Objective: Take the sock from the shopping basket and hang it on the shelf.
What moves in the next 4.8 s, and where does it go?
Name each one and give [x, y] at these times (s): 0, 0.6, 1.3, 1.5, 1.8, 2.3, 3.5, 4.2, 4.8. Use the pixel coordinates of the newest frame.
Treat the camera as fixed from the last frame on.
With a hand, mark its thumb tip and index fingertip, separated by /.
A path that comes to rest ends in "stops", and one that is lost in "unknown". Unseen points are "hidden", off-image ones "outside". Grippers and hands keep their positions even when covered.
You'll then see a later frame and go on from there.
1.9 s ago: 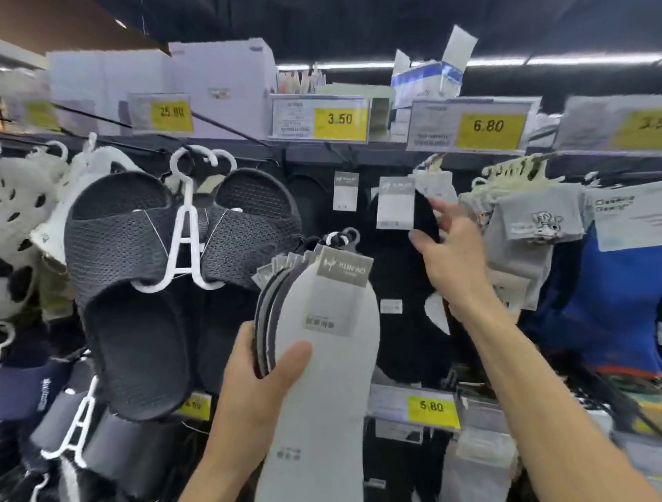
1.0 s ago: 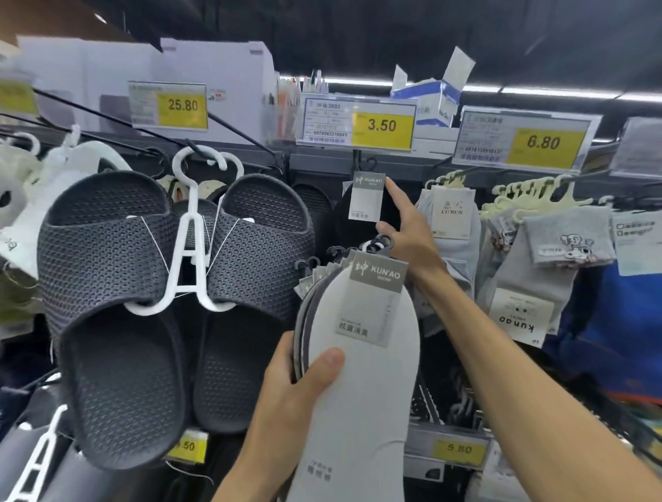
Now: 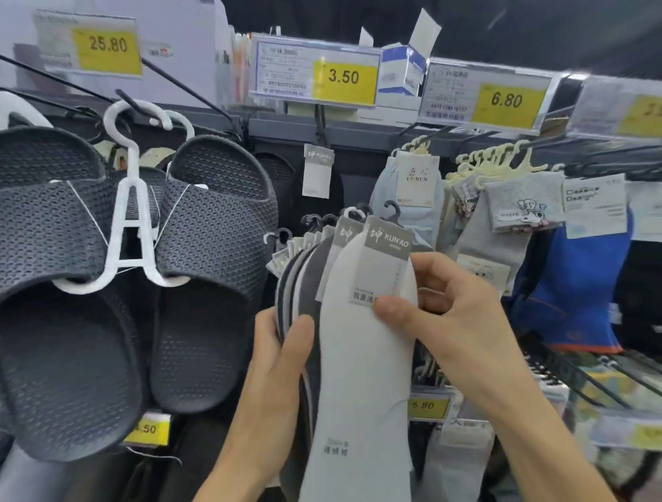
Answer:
bundle of low-cut socks: [305, 362] [299, 382] [305, 377] [306, 380] [318, 375] [292, 367] [299, 360] [311, 366] [309, 383]
white low-cut socks: [367, 367] [423, 293] [326, 220] [308, 207] [308, 207] [308, 207] [308, 207] hidden hidden
white low-cut socks with white hook: hidden [304, 387] [309, 382] [309, 385] [324, 380] [354, 373] [381, 252] [324, 225] [311, 212]
light gray low-cut socks: hidden hidden hidden hidden hidden hidden [300, 365] [315, 367] [314, 383]
left hand: [305, 324]/[312, 315] [278, 339]/[270, 304] [281, 337]/[280, 308] [287, 336]/[283, 308] [297, 328]/[295, 301] [306, 320]/[307, 301] [285, 338]/[279, 299] [298, 327]/[302, 304] [302, 320]/[301, 301]
right hand: [376, 309]/[381, 269] [425, 217]/[426, 192] [331, 191]/[338, 157] [337, 178]/[342, 153] [310, 323]/[336, 285] [344, 320]/[365, 278] [374, 184]/[392, 134] [321, 187]/[332, 140] [315, 313]/[338, 270]

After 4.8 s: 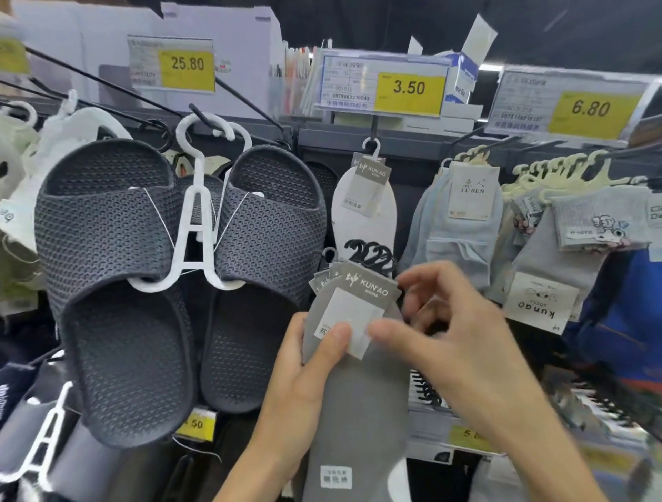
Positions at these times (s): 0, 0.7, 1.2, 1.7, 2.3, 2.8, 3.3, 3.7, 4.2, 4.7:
bundle of low-cut socks: [357, 398] [336, 386] [331, 382] [353, 407] [362, 403] [361, 395] [351, 391] [355, 389] [321, 389] [322, 400]
light gray low-cut socks: [360, 398] [402, 402] [408, 398] [456, 259] [383, 231] [373, 229] [357, 223] stops
navy low-cut socks: hidden hidden hidden [359, 409] [365, 405] [364, 393] [347, 391] [372, 398] [382, 401] [411, 361]
left hand: [352, 333]/[349, 312] [348, 340]/[346, 330] [341, 332]/[333, 315] [326, 342]/[327, 331] [339, 346]/[336, 332] [337, 341]/[334, 331] [327, 330]/[327, 325] [323, 310]/[337, 319] [333, 317]/[322, 308] [311, 311]/[300, 315]
right hand: [370, 327]/[392, 284] [403, 335]/[416, 294] [419, 330]/[422, 282] [462, 184]/[475, 142] [390, 189]/[394, 151] [376, 189]/[377, 140] [398, 221]/[401, 197] [381, 332]/[403, 305] [393, 329]/[402, 295] [410, 263]/[399, 226]

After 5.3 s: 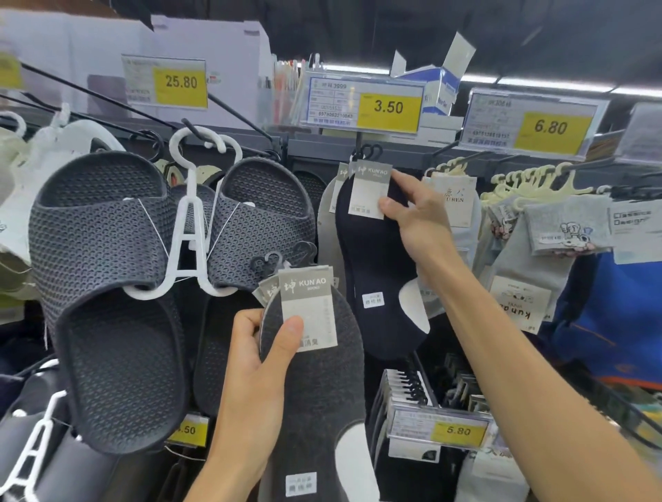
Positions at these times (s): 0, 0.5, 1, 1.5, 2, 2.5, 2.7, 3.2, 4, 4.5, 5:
bundle of low-cut socks: [316, 398] [324, 392] [324, 386] [337, 383] [295, 372] [295, 374] [296, 381] [323, 386] [316, 386] [334, 384] [337, 381]
navy low-cut socks: [378, 264] [371, 253] [348, 225] [348, 225] [348, 225] [348, 225] [348, 225] [348, 225] hidden hidden hidden
dark gray low-cut socks: [318, 398] [326, 392] [327, 386] [352, 383] [345, 386] [342, 389] [376, 365] [380, 260] [353, 238] stops
left hand: [294, 323]/[287, 320] [306, 320]/[299, 319] [305, 314]/[298, 313] [313, 308]/[332, 288] [310, 300]/[323, 274] [291, 294]/[310, 270] [270, 299]/[288, 271] [288, 302]/[314, 285] [288, 300]/[313, 284] [299, 290]/[337, 285] [351, 307]/[360, 274]
right hand: [382, 199]/[383, 167] [372, 196]/[375, 162] [376, 241]/[373, 229] [367, 324]/[381, 298] [368, 318]/[370, 287] [360, 318]/[352, 292] [392, 285]/[381, 261] [391, 196]/[386, 163] [369, 255]/[371, 227] [351, 324]/[357, 274] [375, 302]/[376, 259]

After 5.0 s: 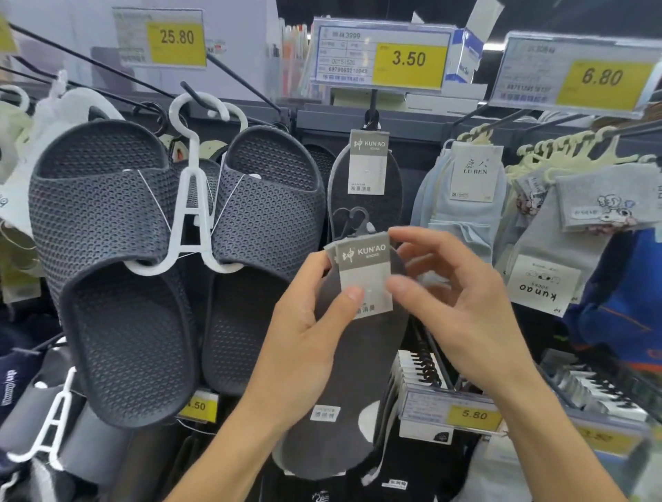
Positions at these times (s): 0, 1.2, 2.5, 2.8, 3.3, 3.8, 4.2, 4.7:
bundle of low-cut socks: [346, 362] [365, 371] [384, 244] [366, 230] [363, 228] [367, 232] stops
bunch of pale blue socks: [460, 207] [460, 207] [460, 207] [460, 207] [460, 207] [460, 207] [460, 207] [454, 219]
left hand: [362, 285]/[372, 250] [357, 285]/[376, 248] [343, 221]/[310, 205] [330, 203]/[313, 198] [324, 188]/[335, 194] [333, 195]/[354, 200] [432, 299]/[384, 212] [431, 167]/[435, 185]
right hand: [388, 280]/[390, 234] [402, 232]/[392, 215] [393, 144]/[396, 105] [379, 144]/[390, 99] [380, 164]/[404, 127] [357, 201]/[368, 195] [488, 222]/[498, 192] [459, 183]/[451, 183]

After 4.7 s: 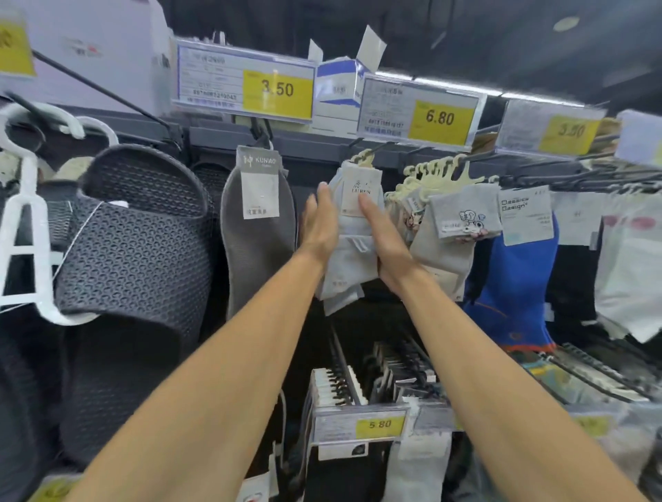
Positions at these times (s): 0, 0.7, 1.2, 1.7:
bunch of pale blue socks: [352, 236] [365, 238] [358, 239] [358, 239]
left hand: [329, 187]/[336, 203] [344, 213]/[330, 186] [438, 238]/[417, 199] [444, 221]/[403, 199]
right hand: [354, 202]/[349, 201] [370, 222]/[371, 202] [449, 236]/[486, 215] [442, 223]/[438, 213]

